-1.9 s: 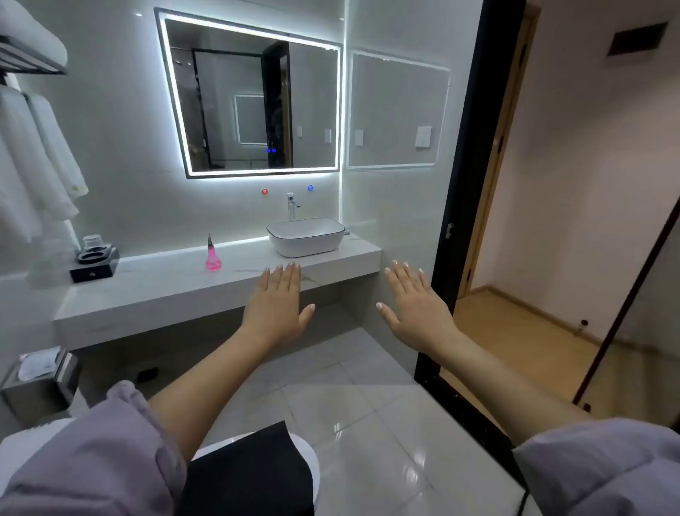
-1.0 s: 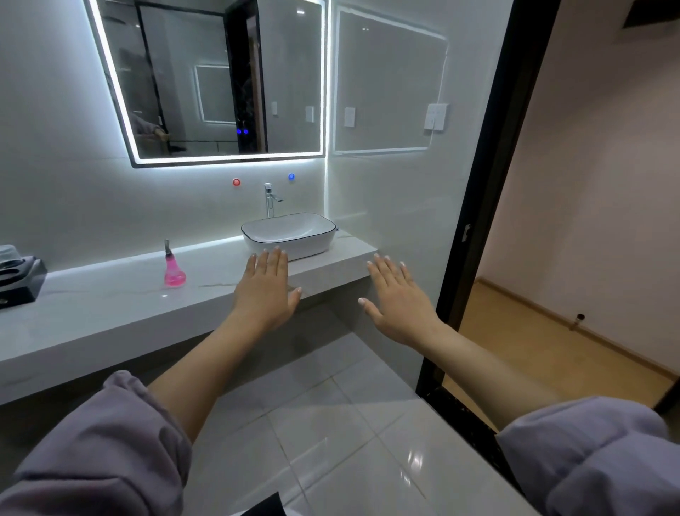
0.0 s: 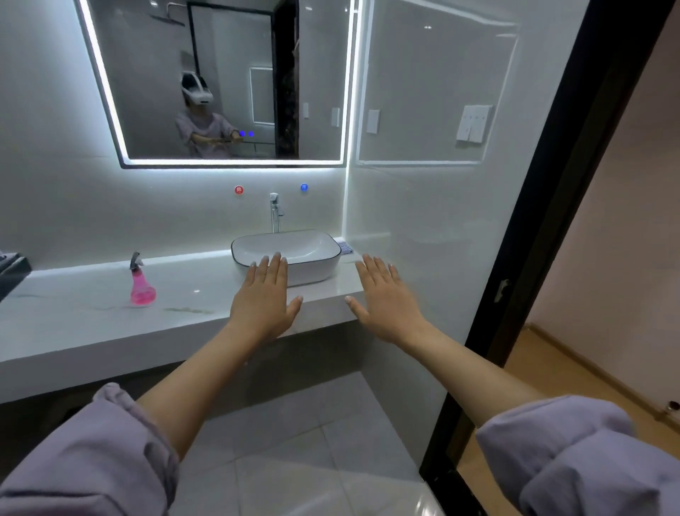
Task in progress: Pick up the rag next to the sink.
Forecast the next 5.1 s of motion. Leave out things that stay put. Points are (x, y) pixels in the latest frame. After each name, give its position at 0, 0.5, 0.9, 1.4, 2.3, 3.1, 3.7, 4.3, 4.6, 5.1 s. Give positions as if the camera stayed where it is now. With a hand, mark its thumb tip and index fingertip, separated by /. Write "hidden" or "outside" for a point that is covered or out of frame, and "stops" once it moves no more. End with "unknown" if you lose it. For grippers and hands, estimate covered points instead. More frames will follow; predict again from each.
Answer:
left hand: (301, 292)/(282, 252) (326, 275)/(308, 243) (313, 261)/(296, 233) (290, 222)/(279, 200) (293, 210)/(283, 194) (304, 218)/(296, 206) (324, 222)/(319, 214) (336, 239)/(333, 238) (334, 245)/(332, 248) (331, 252)/(330, 253)
right hand: (349, 293)/(362, 255) (371, 280)/(379, 250) (353, 264)/(359, 238) (328, 224)/(334, 206) (317, 212)/(320, 200) (323, 221)/(326, 213) (339, 230)/(344, 225) (341, 246)/(348, 246) (342, 249)/(349, 248) (344, 251)/(346, 251)

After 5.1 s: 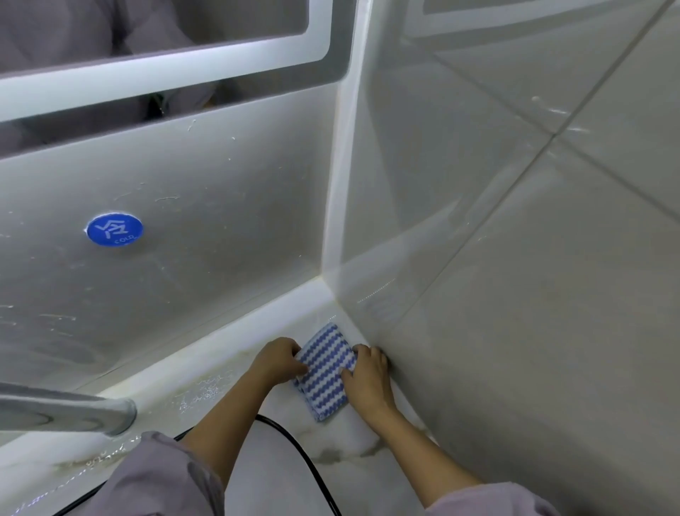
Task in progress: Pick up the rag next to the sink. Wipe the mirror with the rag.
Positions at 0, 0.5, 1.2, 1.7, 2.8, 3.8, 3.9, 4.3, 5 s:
blue and white striped rag: (325, 371) (326, 366) (348, 426) outside hidden hidden hidden hidden hidden
left hand: (306, 368)/(300, 360) (306, 360)/(299, 359) (302, 372)/(293, 352) outside unknown
right hand: (344, 364)/(350, 352) (342, 363)/(346, 359) (352, 372)/(333, 365) outside/(262, 503) unknown

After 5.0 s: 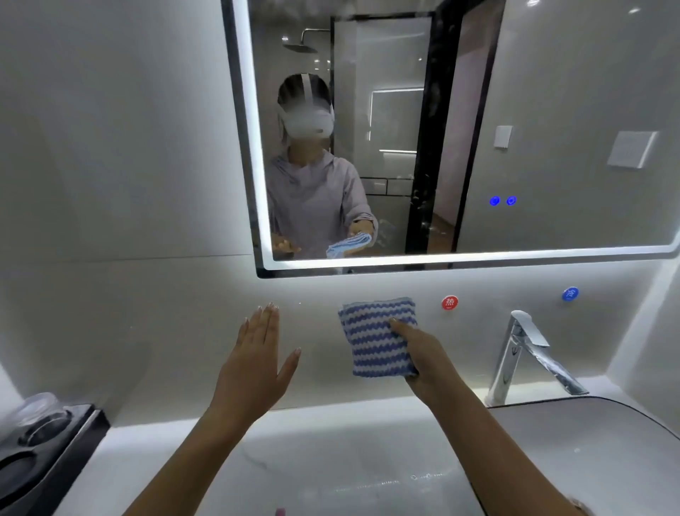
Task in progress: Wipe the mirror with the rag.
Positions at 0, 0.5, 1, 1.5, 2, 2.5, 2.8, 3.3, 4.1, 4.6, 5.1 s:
blue and white striped rag: (379, 337) (353, 306) (364, 218) (319, 123) (302, 190) (319, 258) (320, 255) (332, 142) (326, 243) (365, 177) (385, 166)
left hand: (301, 348)/(274, 304) (277, 302)/(254, 260) (293, 231)/(270, 189) (272, 236)/(248, 195) (272, 255)/(245, 203) (268, 261)/(245, 206) (271, 258)/(245, 205) (271, 256)/(244, 204) (272, 250)/(239, 202) (300, 238)/(274, 190) (321, 240)/(288, 186)
right hand: (386, 324)/(383, 327) (362, 291)/(359, 294) (374, 205)/(374, 206) (294, 147)/(298, 112) (286, 213)/(288, 180) (306, 281)/(300, 253) (313, 272)/(300, 249) (312, 162)/(318, 124) (315, 260)/(309, 235) (348, 197)/(346, 164) (364, 186)/(369, 151)

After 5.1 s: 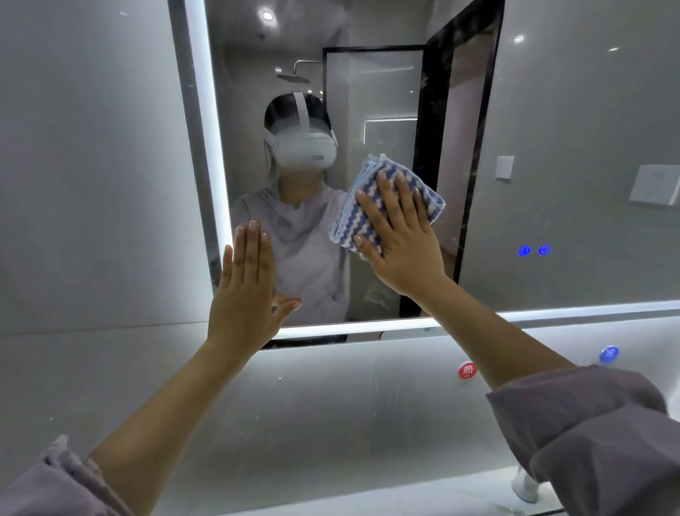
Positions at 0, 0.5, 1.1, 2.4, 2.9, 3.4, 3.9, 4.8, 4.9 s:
blue and white striped rag: (387, 209) (379, 303) (425, 290) (356, 305) (428, 280) (503, 269) (459, 252) (353, 218) (364, 214)
right hand: (361, 233)/(366, 189) (359, 325)/(363, 287) (401, 310)/(409, 271) (330, 329)/(341, 287) (397, 297)/(415, 259) (476, 273)/(504, 248) (430, 253)/(458, 229) (324, 245)/(332, 203) (334, 241)/(342, 198)

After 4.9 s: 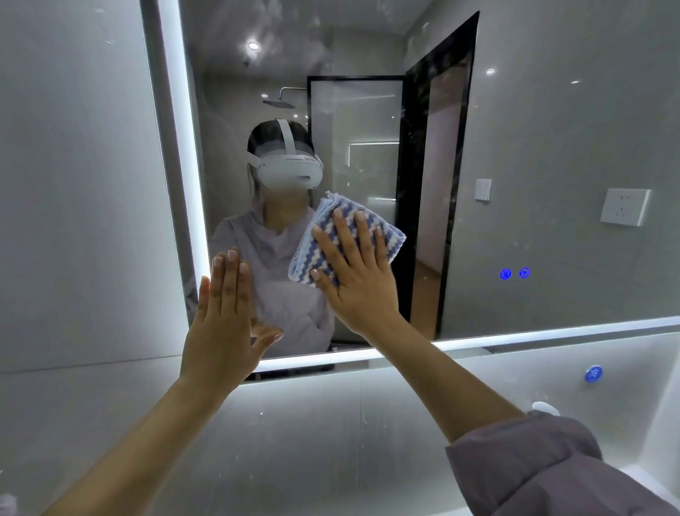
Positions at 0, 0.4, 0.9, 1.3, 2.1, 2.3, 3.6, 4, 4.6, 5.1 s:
blue and white striped rag: (346, 241) (437, 223) (493, 231) (467, 223) (298, 191) (298, 192) (501, 223) (445, 201) (245, 164) (210, 167)
right hand: (317, 268)/(324, 225) (404, 238)/(422, 201) (469, 229)/(497, 206) (438, 217)/(470, 196) (264, 220)/(272, 173) (268, 222)/(273, 174) (479, 213)/(514, 192) (412, 194)/(448, 170) (209, 198)/(209, 142) (184, 205)/(165, 152)

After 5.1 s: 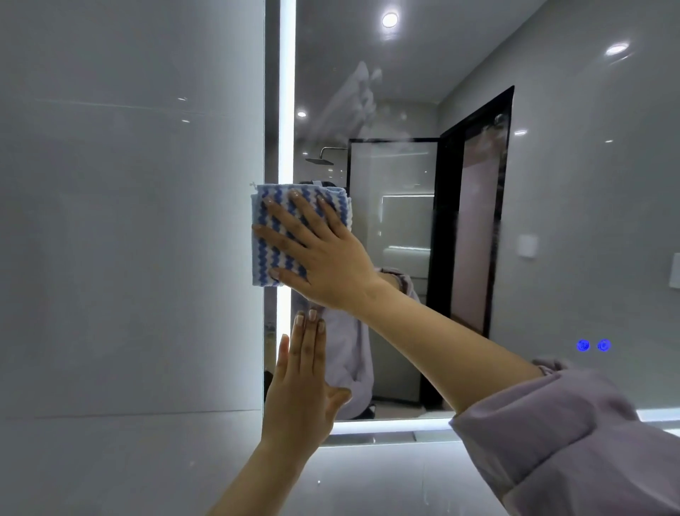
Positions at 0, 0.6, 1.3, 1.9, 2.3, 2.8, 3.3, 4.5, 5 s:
blue and white striped rag: (301, 234) (437, 184) (549, 226) (551, 228) (549, 222) (509, 171) (352, 149) (511, 142) (543, 155)
left hand: (358, 394)/(317, 329) (359, 400)/(318, 333) (357, 402)/(318, 332) (357, 285)/(297, 222) stops
right hand: (276, 267)/(265, 221) (400, 210)/(414, 163) (516, 231)/(545, 198) (518, 233)/(545, 198) (515, 225)/(541, 194) (471, 180)/(498, 142) (316, 181)/(325, 127) (474, 159)/(495, 112) (507, 166)/(530, 122)

